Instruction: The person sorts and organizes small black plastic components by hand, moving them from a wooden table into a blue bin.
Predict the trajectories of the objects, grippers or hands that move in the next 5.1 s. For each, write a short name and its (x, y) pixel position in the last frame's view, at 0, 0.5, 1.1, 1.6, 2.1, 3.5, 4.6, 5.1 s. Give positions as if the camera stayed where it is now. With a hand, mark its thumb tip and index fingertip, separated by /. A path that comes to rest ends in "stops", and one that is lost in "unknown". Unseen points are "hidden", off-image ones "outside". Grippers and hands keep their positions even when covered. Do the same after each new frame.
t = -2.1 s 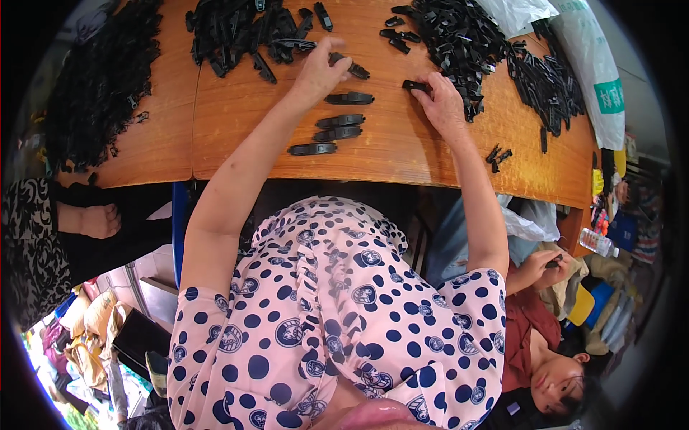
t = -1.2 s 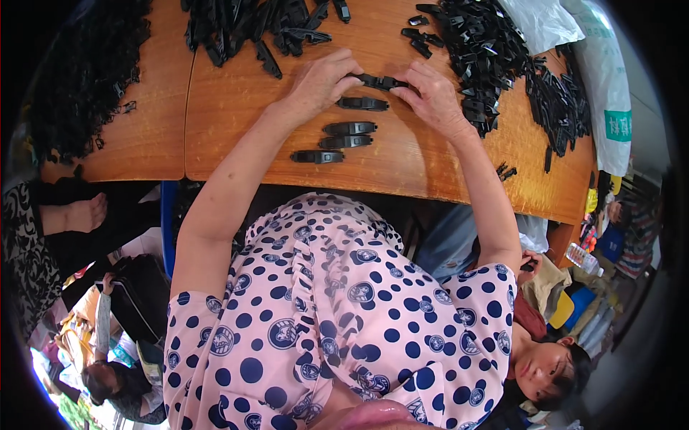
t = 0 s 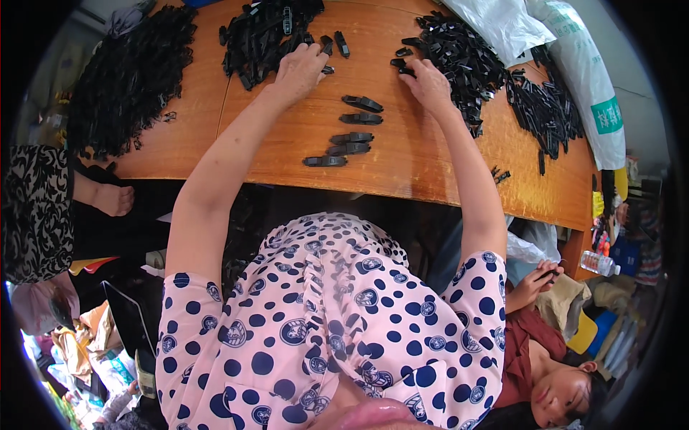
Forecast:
black plastic clip: (319, 68) (367, 75) (384, 86) (376, 83) (370, 81) hidden hidden hidden
small black plastic insert: (406, 71) (413, 83) (416, 105) (402, 90) (386, 87) hidden hidden hidden
black plastic clip: (341, 44) (341, 44) (341, 44) (341, 44) (341, 44) (341, 44) (341, 44) (342, 60)
left hand: (322, 70)/(324, 56) (370, 70)/(365, 58) (373, 93)/(388, 90) (366, 85)/(365, 72) (365, 87)/(366, 79) (226, 234)/(228, 219) (291, 99)/(280, 76) (335, 71)/(337, 47)
right hand: (405, 76)/(410, 67) (408, 90)/(411, 77) (415, 111)/(418, 100) (397, 96)/(403, 86) (384, 92)/(389, 84) (217, 232)/(205, 223) (314, 144)/(312, 140) (315, 138)/(316, 134)

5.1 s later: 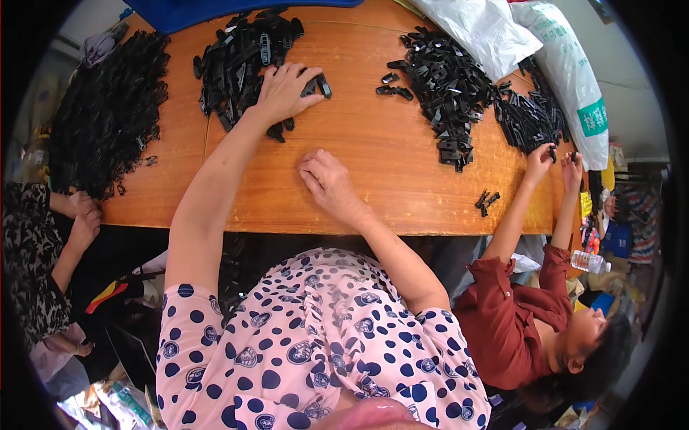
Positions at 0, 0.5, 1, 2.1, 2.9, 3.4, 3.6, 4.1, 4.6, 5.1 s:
black plastic clip: (324, 86) (327, 109) (345, 124) (312, 187) (309, 188) (315, 190) stops
small black plastic insert: hidden (385, 91) (385, 127) (336, 183) (331, 184) hidden hidden hidden hidden hidden
black plastic clip: hidden hidden hidden (302, 124) (302, 124) (340, 147) (338, 150) (342, 155) (341, 159) (340, 161)
small black plastic insert: hidden hidden hidden (397, 168) (397, 168) (390, 162) (386, 166) (377, 147) (377, 149) (390, 150)
left hand: (318, 98)/(318, 72) (307, 124)/(302, 91) (353, 141)/(351, 123) (311, 193)/(304, 180) (311, 188)/(305, 174) (326, 153)/(331, 142) (325, 151)/(328, 140) (332, 162)/(331, 148) (328, 163)/(324, 154) (328, 164)/(322, 155)
right hand: (303, 175)/(304, 171) (393, 93)/(387, 84) (386, 131)/(391, 123) (340, 190)/(343, 178) (338, 187)/(337, 173) (392, 163)/(387, 155) (390, 159)/(384, 153) (406, 136)/(406, 130) (377, 152)/(376, 142) (391, 152)/(389, 142)

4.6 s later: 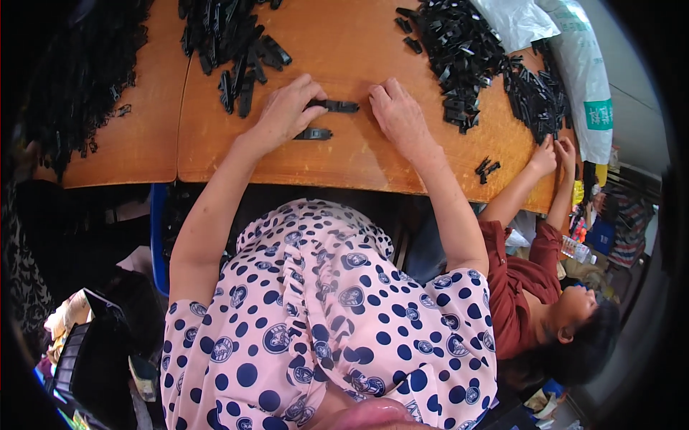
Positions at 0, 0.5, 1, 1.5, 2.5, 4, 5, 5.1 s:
black plastic clip: (336, 105) (335, 108) (334, 112) (332, 110) (332, 119) hidden hidden hidden
small black plastic insert: (376, 99) (391, 102) (363, 116) (349, 112) hidden hidden hidden hidden
black plastic clip: (277, 51) (277, 51) (277, 51) (277, 51) (340, 79) hidden hidden hidden
left hand: (320, 109)/(317, 99) (321, 110)/(315, 99) (322, 115)/(318, 107) (324, 112)/(320, 102) (325, 79)/(325, 64) (279, 160)/(273, 146) (300, 106)/(302, 79) (297, 107)/(298, 80)
right hand: (376, 102)/(375, 91) (391, 104)/(390, 93) (366, 121)/(369, 114) (347, 118)/(356, 111) (385, 79)/(383, 71) (444, 104)/(443, 101) (428, 105)/(430, 90) (426, 107)/(428, 92)

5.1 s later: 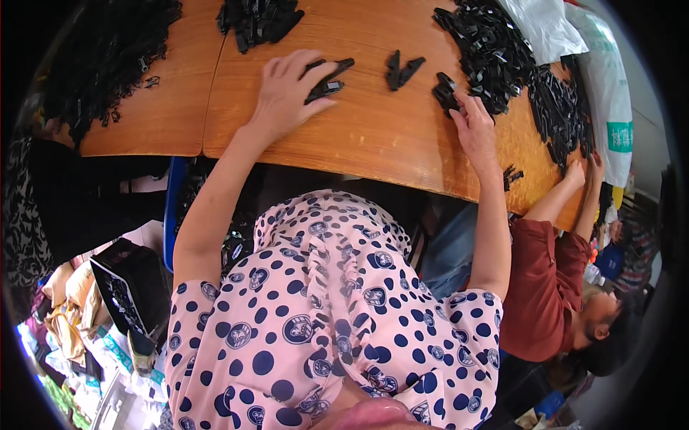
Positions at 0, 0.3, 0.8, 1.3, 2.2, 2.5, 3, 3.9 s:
black plastic clip: (325, 90) (330, 101) (337, 118) (324, 125) (324, 126) (325, 122) (325, 134) (325, 134)
black plastic clip: (337, 69) (333, 71) (333, 71) (333, 71) (333, 71) (333, 71) (348, 83) (344, 103)
small black plastic insert: hidden hidden (453, 104) (398, 118) (358, 131) hidden hidden hidden
small black plastic insert: hidden hidden hidden hidden hidden hidden (459, 102) (370, 107)
left hand: (327, 98)/(331, 71) (312, 116)/(304, 107) (323, 112)/(339, 104) (314, 129)/(315, 108) (317, 132)/(315, 122) (314, 127)/(311, 116) (329, 89)/(334, 83) (330, 107)/(329, 99)
right hand: (455, 110)/(459, 95) (451, 120)/(457, 106) (447, 106)/(452, 102) (403, 107)/(413, 103) (353, 139)/(358, 129) (371, 114)/(383, 103) (451, 101)/(460, 98) (371, 118)/(377, 107)

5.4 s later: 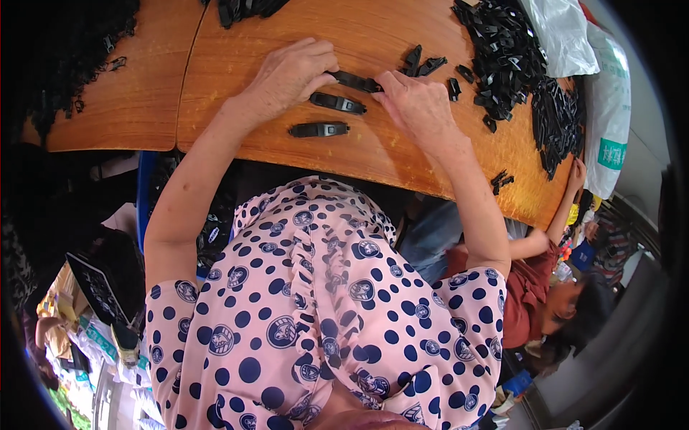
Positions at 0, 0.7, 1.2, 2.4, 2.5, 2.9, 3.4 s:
black plastic clip: (352, 81) (363, 92) stops
black plastic clip: (431, 67) (431, 67) (389, 82) (411, 85) stops
black plastic clip: (412, 60) (412, 60) (412, 60) (412, 60) (423, 74) (409, 61) (400, 79)
small black plastic insert: (453, 89) (449, 79) (440, 105) hidden hidden hidden hidden
small black plastic insert: hidden hidden (460, 67) hidden hidden (443, 89) (444, 89)
left hand: (333, 79)/(326, 66) (372, 42)/(387, 33) (365, 70)/(374, 60) (391, 64)/(407, 54) (419, 74)/(435, 68) (406, 61)/(402, 51) (405, 69)/(422, 64)
right hand: (379, 95)/(385, 84) (440, 76)/(450, 68) (431, 105)/(440, 97) (456, 77)/(451, 57) (457, 74)/(451, 53) (441, 95)/(448, 86) (437, 94)/(447, 87)

